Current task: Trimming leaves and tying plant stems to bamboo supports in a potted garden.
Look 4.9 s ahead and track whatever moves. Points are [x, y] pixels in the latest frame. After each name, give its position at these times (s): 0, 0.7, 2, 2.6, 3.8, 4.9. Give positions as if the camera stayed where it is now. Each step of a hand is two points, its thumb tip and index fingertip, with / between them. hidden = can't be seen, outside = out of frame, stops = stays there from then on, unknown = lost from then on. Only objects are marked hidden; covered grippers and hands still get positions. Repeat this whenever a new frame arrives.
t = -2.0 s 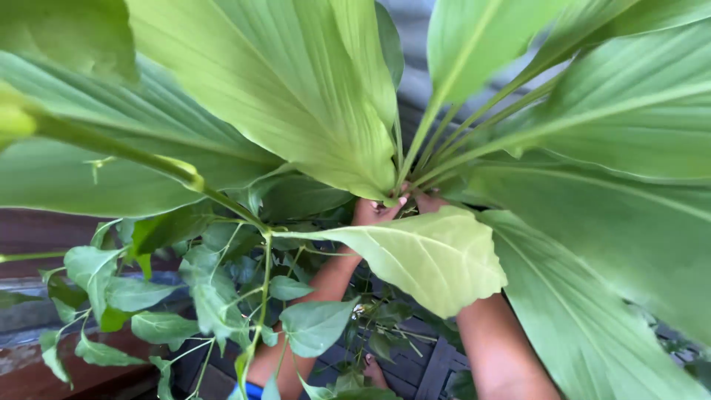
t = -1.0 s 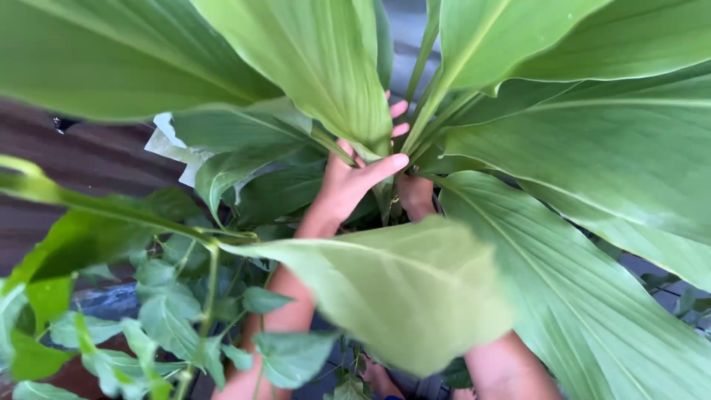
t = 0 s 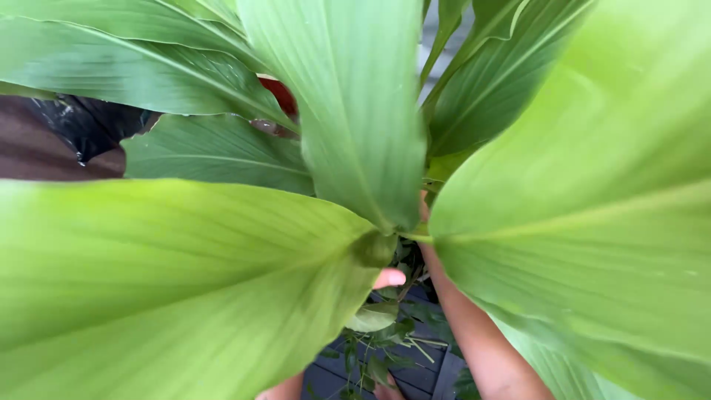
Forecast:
black-handled scissors: hidden hidden hidden [405, 334] [548, 309] [643, 364]
left hand: [368, 158]/[364, 119] [356, 134]/[354, 113] [394, 224]/[364, 195] [380, 241]/[347, 216] [407, 257]/[386, 237] [438, 219]/[454, 175]
right hand: [403, 187]/[406, 183] [386, 191]/[401, 185] [391, 266]/[398, 259] [390, 311]/[387, 293] [498, 311]/[516, 265] [624, 324]/[598, 290]

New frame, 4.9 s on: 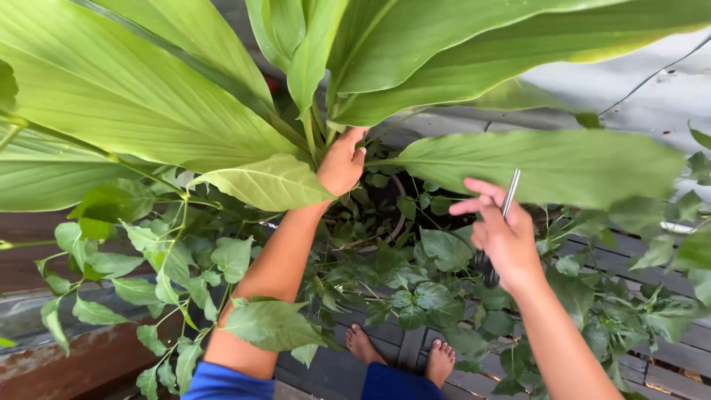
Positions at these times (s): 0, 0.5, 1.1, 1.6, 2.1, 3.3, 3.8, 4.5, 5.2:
black-handled scissors: [499, 228] [488, 309] [345, 257] [374, 233] [380, 229] [369, 211] [367, 205] [368, 200] hidden
smaller long turmeric leaf: [517, 96] [517, 96] [517, 96] [517, 96] [517, 96] [505, 135] [409, 143] [407, 139] [437, 159]
left hand: [362, 152]/[366, 113] [364, 230]/[378, 203] [355, 303]/[354, 289] [356, 231]/[352, 214] [351, 179]/[347, 163] [378, 170]/[370, 174] [384, 170]/[373, 173] [381, 169]/[372, 175] [369, 226]/[371, 217]
right hand: [484, 202]/[471, 181] [468, 281]/[447, 264] [351, 286]/[341, 264] [368, 248]/[360, 245] [389, 245]/[380, 231] [364, 225]/[375, 214] [358, 217]/[370, 213] [368, 214]/[371, 210] [335, 280]/[342, 264]

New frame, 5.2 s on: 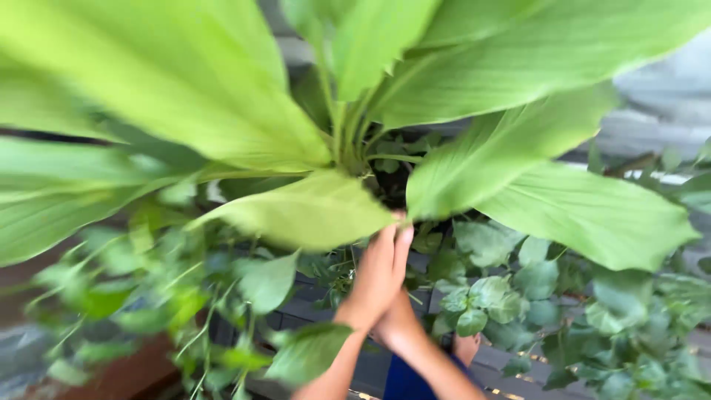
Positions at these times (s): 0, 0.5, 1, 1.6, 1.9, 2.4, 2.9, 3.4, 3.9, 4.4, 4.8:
black-handled scissors: hidden hidden hidden [390, 347] [365, 262] [385, 213] [365, 198] [368, 214] [368, 202] [368, 195] [367, 242]
smaller long turmeric leaf: [505, 153] [292, 359] outside hidden hidden hidden hidden hidden hidden hidden hidden
long green turmeric leaf: [594, 214] [594, 214] [594, 214] [594, 214] [594, 214] [594, 214] [613, 105] hidden hidden hidden hidden
left hand: [406, 233]/[405, 221] outside outside/[310, 399] [340, 362]/[335, 358] [361, 297]/[365, 289] [393, 125]/[399, 106] [404, 111]/[407, 102] [402, 121]/[400, 109] [388, 131]/[395, 124] [415, 134]/[416, 128] [412, 156]/[416, 146]
right hand: [364, 291]/[368, 271] [439, 364]/[443, 361] outside [387, 355]/[384, 339] [364, 299]/[357, 279] [361, 213]/[370, 202] [354, 204]/[364, 205] [360, 216]/[367, 219] [359, 210]/[374, 205] [358, 203]/[373, 202] [355, 193]/[368, 192]

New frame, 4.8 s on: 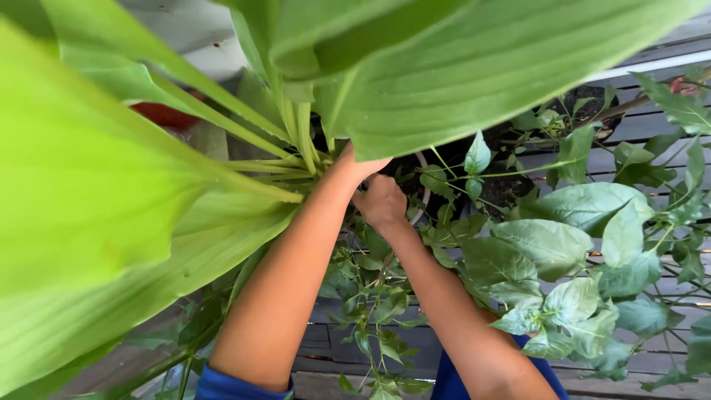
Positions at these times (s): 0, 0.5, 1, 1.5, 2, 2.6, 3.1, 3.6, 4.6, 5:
black-handled scissors: [378, 244] [394, 313] [411, 386] [446, 399] outside outside [424, 371] [423, 346] [325, 151] hidden
long green turmeric leaf: hidden hidden [372, 125] [368, 315] outside [238, 341] [205, 366] hidden hidden hidden
left hand: [404, 132]/[405, 118] [400, 118]/[397, 107] [374, 283]/[359, 246] outside outside [334, 379]/[325, 379] outside [311, 240]/[300, 226] [279, 148]/[256, 154] [274, 152]/[273, 170]
right hand: [350, 193]/[365, 185] [368, 224]/[369, 223] [400, 395]/[398, 384] outside/[447, 396] outside outside [414, 394]/[432, 385] [395, 367]/[398, 374] [293, 187]/[292, 148] [257, 135]/[265, 124]

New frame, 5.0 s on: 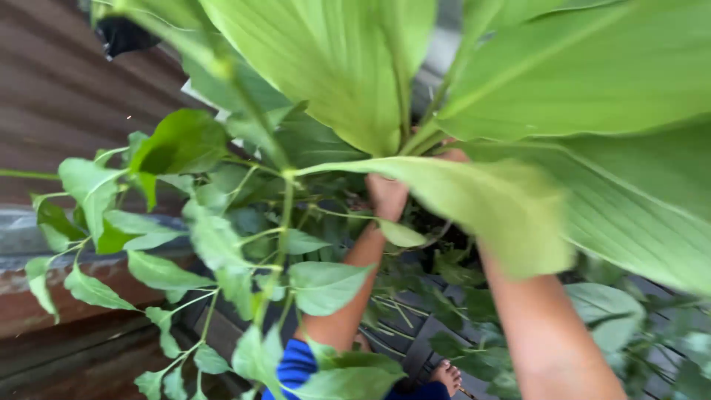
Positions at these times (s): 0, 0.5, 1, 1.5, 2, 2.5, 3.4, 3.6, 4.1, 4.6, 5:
black-handled scissors: hidden hidden hidden hidden hidden hidden hidden hidden hidden [490, 210] [401, 336]
left hand: [408, 170]/[393, 180] [412, 161]/[394, 145] [407, 160]/[388, 150] [433, 140]/[373, 114] [433, 150]/[397, 121] [431, 147]/[400, 117] [373, 143]/[355, 136] [385, 143]/[368, 136] [398, 154]/[385, 145] [402, 193]/[401, 180] [330, 273]/[341, 267]
right hand: [412, 154]/[418, 150] [417, 151]/[422, 146] [422, 145]/[426, 139] [428, 131]/[432, 123] [420, 116]/[423, 109] [426, 111]/[426, 97] [444, 118]/[448, 115] [445, 125]/[448, 115] [451, 131]/[458, 113] [479, 193]/[458, 183] [391, 348]/[385, 347]

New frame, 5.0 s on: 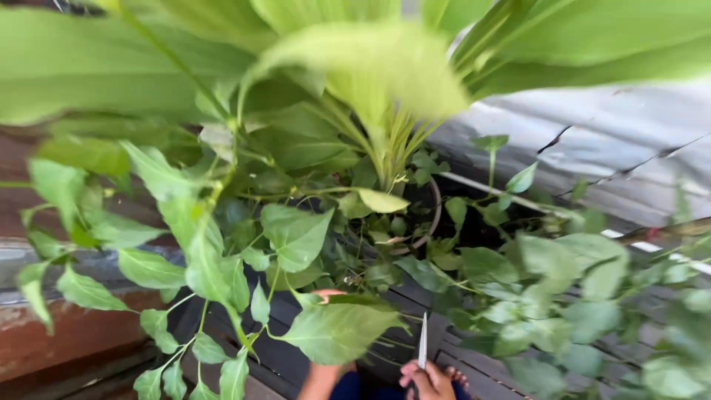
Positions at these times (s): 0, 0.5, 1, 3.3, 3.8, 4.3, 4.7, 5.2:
black-handled scissors: [421, 353] [405, 307] [392, 270] [376, 354] stops
thin bamboo stick: hidden hidden hidden hidden [406, 288] [348, 308] [385, 246] [413, 235]
left hand: [330, 296]/[341, 288] [328, 240]/[328, 235] [360, 274]/[361, 256] [469, 229]/[466, 209] [443, 243]/[431, 221] [402, 219]/[397, 197] [391, 189]/[394, 178] [397, 205]/[405, 194]
right hand: [412, 368]/[405, 368] [402, 307]/[403, 299] [399, 287]/[401, 276] unknown

